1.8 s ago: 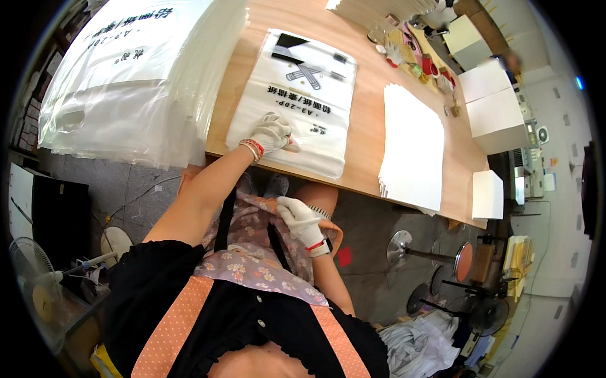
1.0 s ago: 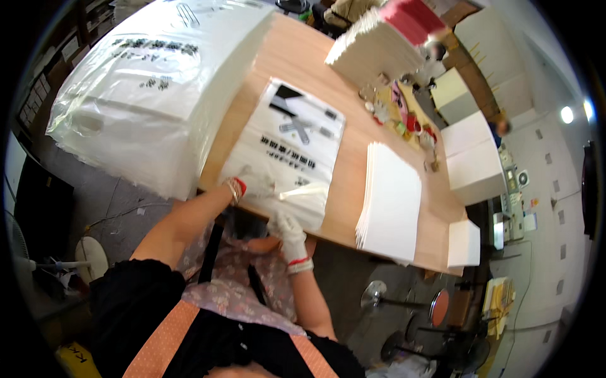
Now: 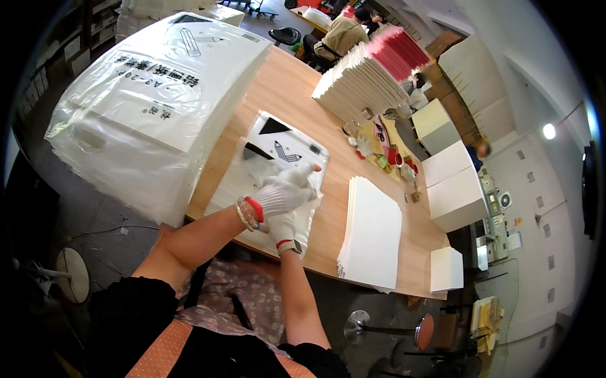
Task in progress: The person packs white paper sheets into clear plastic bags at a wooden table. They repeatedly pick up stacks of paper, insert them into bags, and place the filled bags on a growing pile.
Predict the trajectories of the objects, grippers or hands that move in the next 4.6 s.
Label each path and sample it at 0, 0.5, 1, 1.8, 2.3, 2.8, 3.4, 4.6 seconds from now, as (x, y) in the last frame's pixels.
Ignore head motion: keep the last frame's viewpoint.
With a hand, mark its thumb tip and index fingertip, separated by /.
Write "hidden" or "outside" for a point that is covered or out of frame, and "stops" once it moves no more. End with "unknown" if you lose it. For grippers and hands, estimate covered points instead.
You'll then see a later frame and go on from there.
clear printed plastic bag: (270, 187) (262, 196) (262, 196) (262, 196) (295, 201) (262, 183) (265, 230) (201, 91)
bundle of white paper sheets: (373, 232) (372, 232) (357, 248) (331, 257) (295, 246) (255, 238) (257, 257) (204, 91)
left hand: (307, 190)/(313, 177) (254, 209)/(261, 189) (317, 264)/(325, 270) (283, 212)/(289, 194) (318, 286)/(327, 279) (250, 248)/(253, 244) (204, 257)/(206, 249) (46, 110)/(51, 80)
right hand: (269, 208)/(278, 199) (335, 275)/(352, 259) (326, 281)/(330, 274) (313, 291)/(321, 282) (294, 280)/(303, 268) (294, 238)/(304, 227) (291, 291)/(295, 289) (243, 198)/(236, 182)

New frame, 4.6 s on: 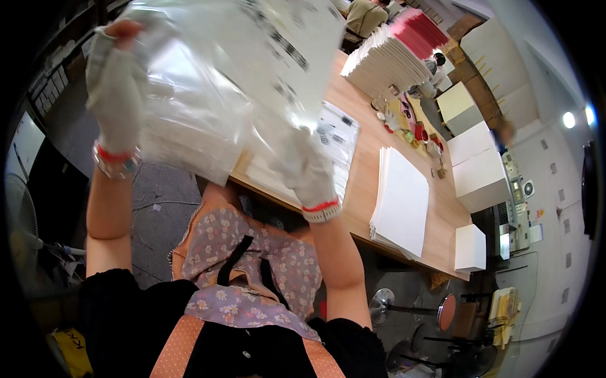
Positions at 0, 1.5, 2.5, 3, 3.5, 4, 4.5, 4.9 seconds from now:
clear printed plastic bag: (260, 52) (204, 46) stops
clear printed plastic bag: (317, 151) (314, 152) (304, 159) (304, 159) (304, 159) (304, 159) (304, 159) (303, 164)
bundle of white paper sheets: (270, 47) (204, 46) stops
bundle of white paper sheets: (402, 200) (402, 200) (402, 200) (405, 197) (405, 197) (363, 227) (355, 222) (351, 213)
left hand: (122, 48)/(129, 24) (307, 173)/(308, 167) (311, 154)/(315, 137) (298, 222)/(306, 219) (351, 262)/(349, 263) (328, 236)/(337, 220) (313, 164)/(321, 146) (337, 141)/(341, 140)
right hand: (297, 140)/(290, 128) (311, 181)/(312, 177) (341, 218)/(353, 205) (391, 225)/(395, 223) (399, 220)/(397, 222) (373, 256)/(367, 250) (341, 247)/(344, 241) (348, 263)/(353, 253)

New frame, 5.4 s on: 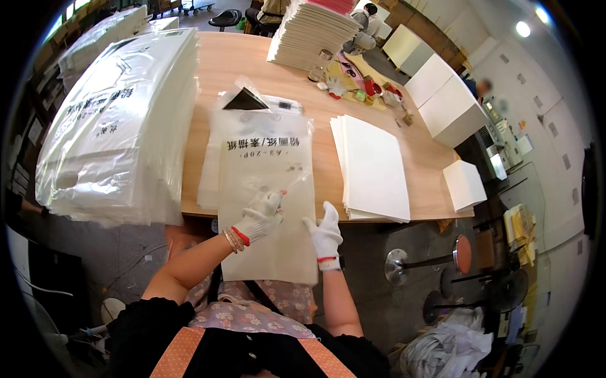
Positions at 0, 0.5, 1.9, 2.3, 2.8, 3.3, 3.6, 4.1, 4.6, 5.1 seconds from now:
clear printed plastic bag: (263, 151) (262, 169) (212, 157) (104, 111) stops
clear printed plastic bag: (213, 161) (213, 161) (213, 161) (213, 161) (252, 155) (258, 154) (261, 151) (255, 172) (251, 164) (248, 165)
bundle of white paper sheets: (267, 198) (259, 219) (204, 148) (105, 106) (102, 111) stops
left hand: (278, 215)/(280, 207) (217, 187)/(208, 171) (151, 270)/(161, 251) (44, 193)/(43, 182) (249, 199)/(249, 194) (252, 179)/(250, 180) (230, 132)/(235, 138) (244, 141)/(247, 145) (257, 151)/(258, 130) (286, 214)/(291, 205)
right hand: (303, 218)/(322, 199) (307, 202)/(319, 186) (271, 202)/(242, 201) (139, 205)/(134, 197) (255, 276)/(251, 273) (259, 188)/(253, 186) (289, 185)/(295, 182) (280, 183)/(288, 180) (277, 200)/(278, 188) (352, 195)/(365, 182)

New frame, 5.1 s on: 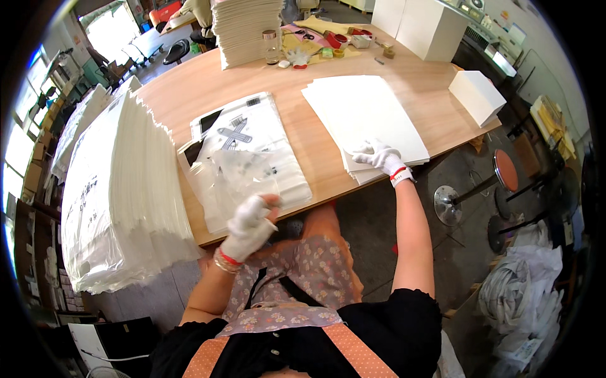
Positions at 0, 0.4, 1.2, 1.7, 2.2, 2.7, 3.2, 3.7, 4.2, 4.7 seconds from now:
clear printed plastic bag: (237, 180) (237, 180) (237, 180) (231, 173) (257, 178) (267, 202) (263, 218) (193, 172) (90, 198) (87, 198)
bundle of white paper sheets: (367, 121) (377, 119) (322, 195) (300, 199) (271, 218) (265, 234) (251, 216) (186, 177) (87, 196) (87, 198)
left hand: (276, 213)/(276, 202) (334, 227)/(335, 220) (309, 247)/(307, 221) (233, 143)/(248, 139) (289, 235)/(290, 220) (234, 253)/(231, 244) (234, 293)/(240, 287) (208, 296)/(202, 290) (87, 278)/(88, 274) (237, 240)/(236, 234)
right hand: (355, 158)/(365, 138) (366, 143)/(365, 138) (322, 222)/(323, 212) (337, 234)/(331, 222) (306, 190)/(312, 172) (322, 240)/(323, 215) (348, 260)/(346, 244) (268, 242)/(263, 227) (150, 247)/(147, 244) (311, 253)/(308, 249)

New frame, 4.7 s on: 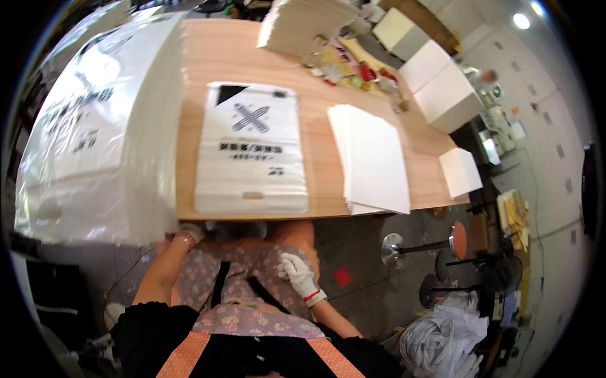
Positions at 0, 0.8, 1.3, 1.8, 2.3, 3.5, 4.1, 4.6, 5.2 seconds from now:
clear printed plastic bag: (252, 146) (252, 146) (260, 150) (254, 149) (254, 148) (248, 152) (248, 152) (260, 160) (267, 173)
bundle of white paper sheets: (373, 159) (373, 159) (373, 159) (373, 159) (373, 159) (357, 194) (336, 205) (306, 215) (271, 224)
left hand: (206, 221)/(206, 214) (196, 223)/(198, 219) (255, 196)/(250, 195) (247, 184)/(242, 180) (243, 139)/(247, 138) (324, 213)/(329, 213) (303, 265)/(310, 237) (313, 190)/(314, 182) (236, 197)/(234, 189)
right hand: (286, 262)/(282, 256) (289, 263)/(287, 257) (287, 263)/(285, 257) (271, 235)/(265, 232) (293, 175)/(295, 168) (338, 228)/(338, 222) (319, 240)/(323, 228) (320, 242)/(323, 231) (316, 206)/(323, 195)

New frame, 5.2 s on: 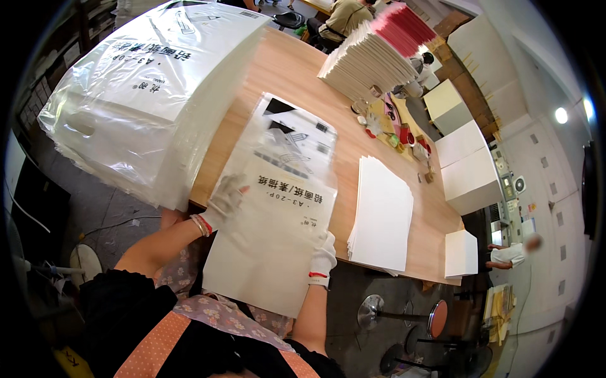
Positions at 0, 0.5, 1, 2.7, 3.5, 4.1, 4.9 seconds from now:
clear printed plastic bag: (282, 194) (260, 247) (267, 232) (147, 54) stops
clear printed plastic bag: (295, 118) (295, 118) (295, 118) (283, 168) (286, 181) (293, 188) (286, 184)
bundle of white paper sheets: (270, 241) (260, 255) (267, 228) (147, 54) stops
bundle of white paper sheets: (383, 214) (383, 214) (383, 214) (383, 214) (383, 214) (383, 214) (334, 252)
left hand: (248, 203)/(249, 196) (196, 283)/(201, 265) (196, 272)/(200, 270) (264, 203)/(260, 200) (291, 160)/(290, 157) (276, 183)/(291, 162) (296, 261)/(304, 250)
right hand: (318, 239)/(328, 231) (275, 311)/(281, 298) (293, 318)/(297, 306) (247, 270)/(240, 268) (286, 194)/(293, 187) (340, 253)/(355, 240) (350, 282)/(346, 276)

